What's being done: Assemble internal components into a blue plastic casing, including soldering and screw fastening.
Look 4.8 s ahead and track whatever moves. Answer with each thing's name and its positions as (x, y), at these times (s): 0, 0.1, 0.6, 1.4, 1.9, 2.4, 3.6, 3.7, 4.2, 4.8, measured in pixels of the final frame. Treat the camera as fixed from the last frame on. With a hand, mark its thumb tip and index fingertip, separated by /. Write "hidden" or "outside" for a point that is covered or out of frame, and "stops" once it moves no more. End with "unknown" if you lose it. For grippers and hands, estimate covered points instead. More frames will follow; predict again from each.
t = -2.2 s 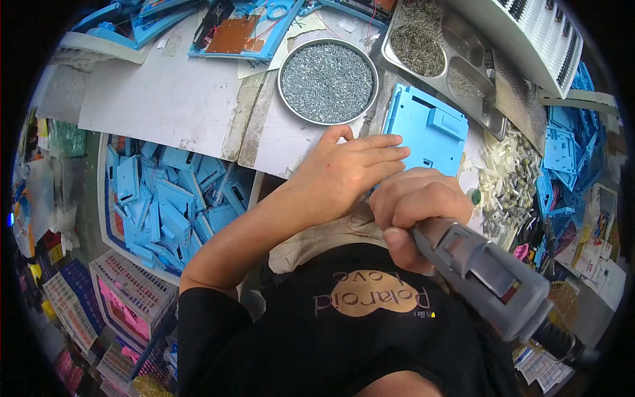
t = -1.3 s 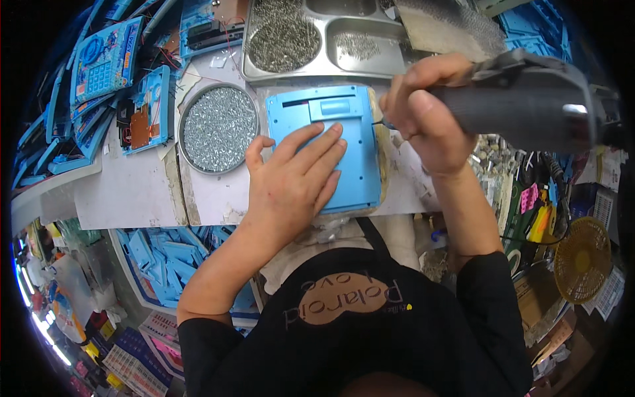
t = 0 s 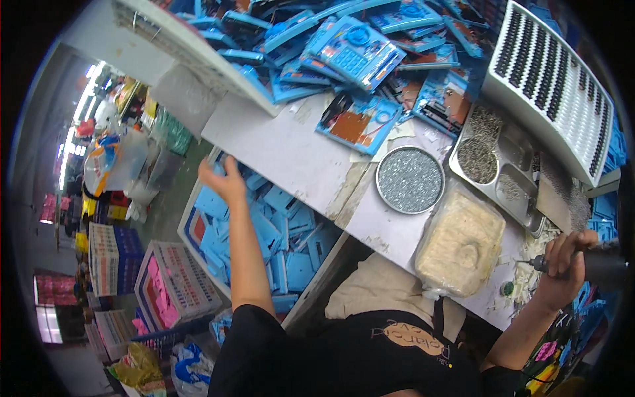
grey electric screwdriver: (598, 266) (594, 253) (590, 245) (582, 151) stops
open blue casing with circuit board: (357, 53) (357, 53) (355, 47) (469, 262) (464, 241) (460, 241) (456, 241) (450, 243) stops
left hand: (228, 160)/(207, 159) (283, 122)/(274, 116) (365, 77)/(370, 30) (455, 215)/(465, 200) (471, 197)/(470, 176) (451, 278)/(467, 256) (406, 277)/(413, 270) stops
right hand: (578, 257)/(580, 231) (577, 249)/(579, 218) (575, 254)/(586, 219) (507, 235)/(476, 217) (487, 252)/(500, 227) (474, 273)/(481, 270) (434, 291)/(444, 267) (498, 269)/(505, 251) (580, 96)/(580, 88) (536, 232)/(541, 221)

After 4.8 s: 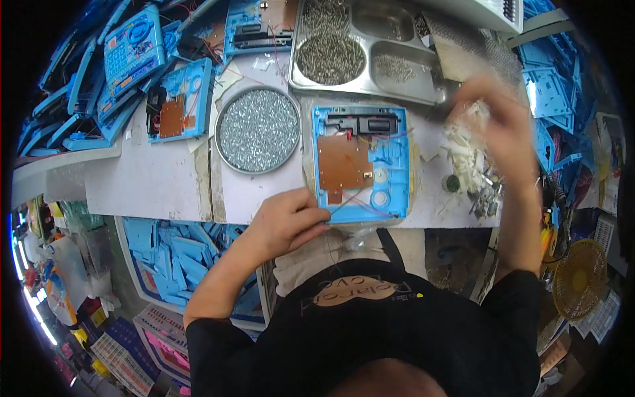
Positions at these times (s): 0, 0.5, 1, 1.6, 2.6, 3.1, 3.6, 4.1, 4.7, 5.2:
white plastic latch: hidden hidden hidden (488, 159) (468, 193) (490, 183) (433, 208) (458, 206) (404, 177) (387, 174)
small metal spring: hidden hidden hidden hidden hidden (421, 145) (393, 203) (435, 215) hidden hidden
left hand: (321, 230)/(325, 218) (320, 228)/(324, 216) (317, 231)/(321, 216) (335, 209)/(342, 190) (428, 83)/(432, 78) (413, 148)/(419, 132) (380, 203)/(393, 199) (385, 180)/(384, 170) (358, 167)/(356, 161) (360, 167)/(357, 164)
right hand: (462, 112)/(462, 94) (385, 206)/(384, 196) (412, 185)/(411, 170) (489, 156)/(487, 153) (450, 203)/(450, 185) (469, 199)/(479, 174) (428, 222)/(430, 202) (458, 213)/(450, 192) (413, 193)/(408, 174) (395, 187)/(392, 172)

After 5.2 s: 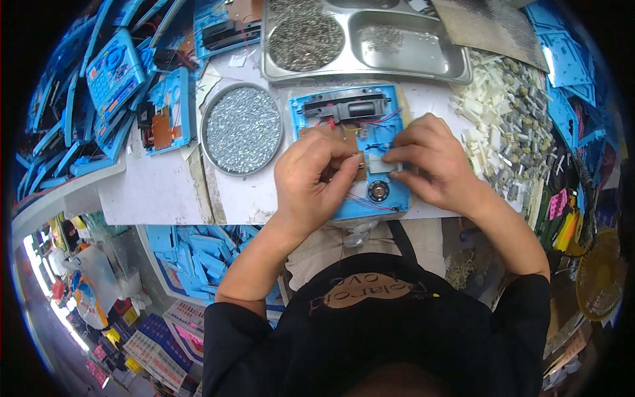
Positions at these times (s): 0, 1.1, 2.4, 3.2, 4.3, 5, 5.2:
small grey metal motor: hidden hidden (511, 183) (468, 164) (417, 199) (404, 218) (400, 218)
small metal spring: hidden hidden hidden (442, 183) (403, 209) (395, 221) (393, 219)
left hand: (353, 157)/(348, 155) (345, 161)/(343, 158) outside (426, 187)/(435, 177) (400, 216)/(399, 193) (387, 221)/(390, 212) (382, 221)/(384, 211)
right hand: (397, 175)/(391, 160) (495, 123)/(499, 119) (515, 207)/(511, 159) (475, 175)/(470, 152) (414, 217)/(420, 170) (413, 229)/(414, 216) (412, 228)/(410, 215)

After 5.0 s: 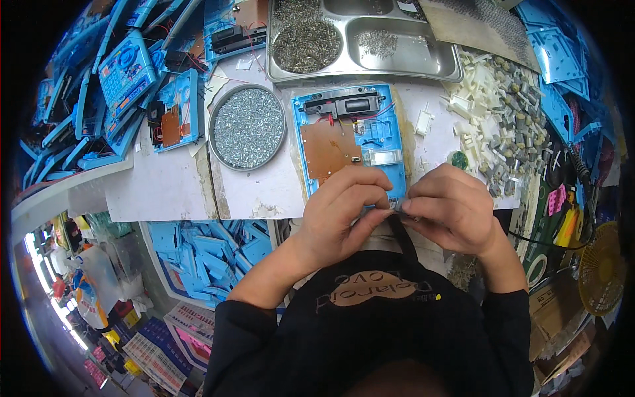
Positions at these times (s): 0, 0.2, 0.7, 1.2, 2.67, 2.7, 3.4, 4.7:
small grey metal motor: (399, 206) (395, 206) (434, 171) (386, 132) hidden hidden (381, 133) (381, 133)
left hand: (383, 212)/(385, 200) (378, 212)/(380, 200) (371, 157)/(375, 138) (353, 182)/(365, 165) (337, 134)/(340, 126) (337, 133)/(341, 125) (357, 131)/(359, 120) (353, 135)/(364, 122)
right hand: (408, 219)/(408, 202) (408, 218)/(404, 202) (435, 181)/(440, 161) (393, 140)/(394, 120) (376, 160)/(372, 147) (377, 158)/(373, 146) (385, 121)/(385, 110) (389, 139)/(385, 129)

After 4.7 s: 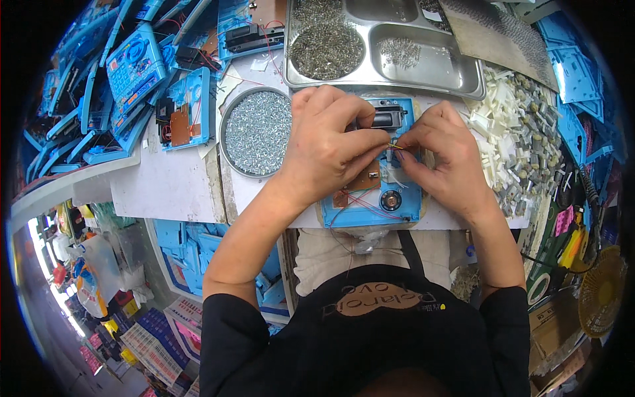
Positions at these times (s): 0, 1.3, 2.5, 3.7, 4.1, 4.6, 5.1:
black-handled soldering iron: hidden hidden (554, 261) (463, 212) (473, 212) stops
left hand: (372, 148)/(384, 136) (375, 143)/(382, 136) (386, 159)/(385, 151) (387, 158)/(387, 151) (386, 158)/(388, 149) (388, 158)/(383, 156) (385, 159)/(383, 155)
right hand: (407, 155)/(405, 144) (360, 197)/(362, 192) (556, 261)/(561, 241) (457, 218)/(463, 203) (470, 222)/(475, 206) stops

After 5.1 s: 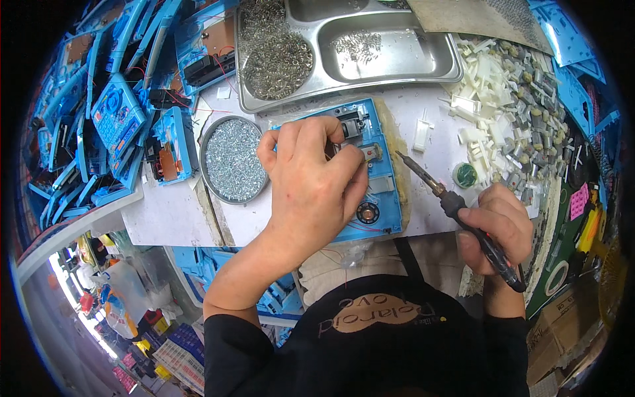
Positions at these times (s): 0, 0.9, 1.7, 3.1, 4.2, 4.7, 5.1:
black-handled soldering iron: (462, 214) (453, 207) (446, 205) (457, 202) (471, 195) (367, 108) (357, 128)
left hand: (356, 169)/(351, 166) (356, 160)/(360, 151) (354, 161)/(360, 154) (355, 161)/(357, 157) (332, 168)/(330, 156) (334, 157)/(332, 147) (330, 156)/(323, 154)
right hand: (459, 225)/(464, 211) (450, 215)/(453, 202) (442, 214)/(447, 199) (452, 210)/(458, 196) (470, 212)/(477, 187) (356, 149)/(344, 83) (357, 157)/(341, 112)

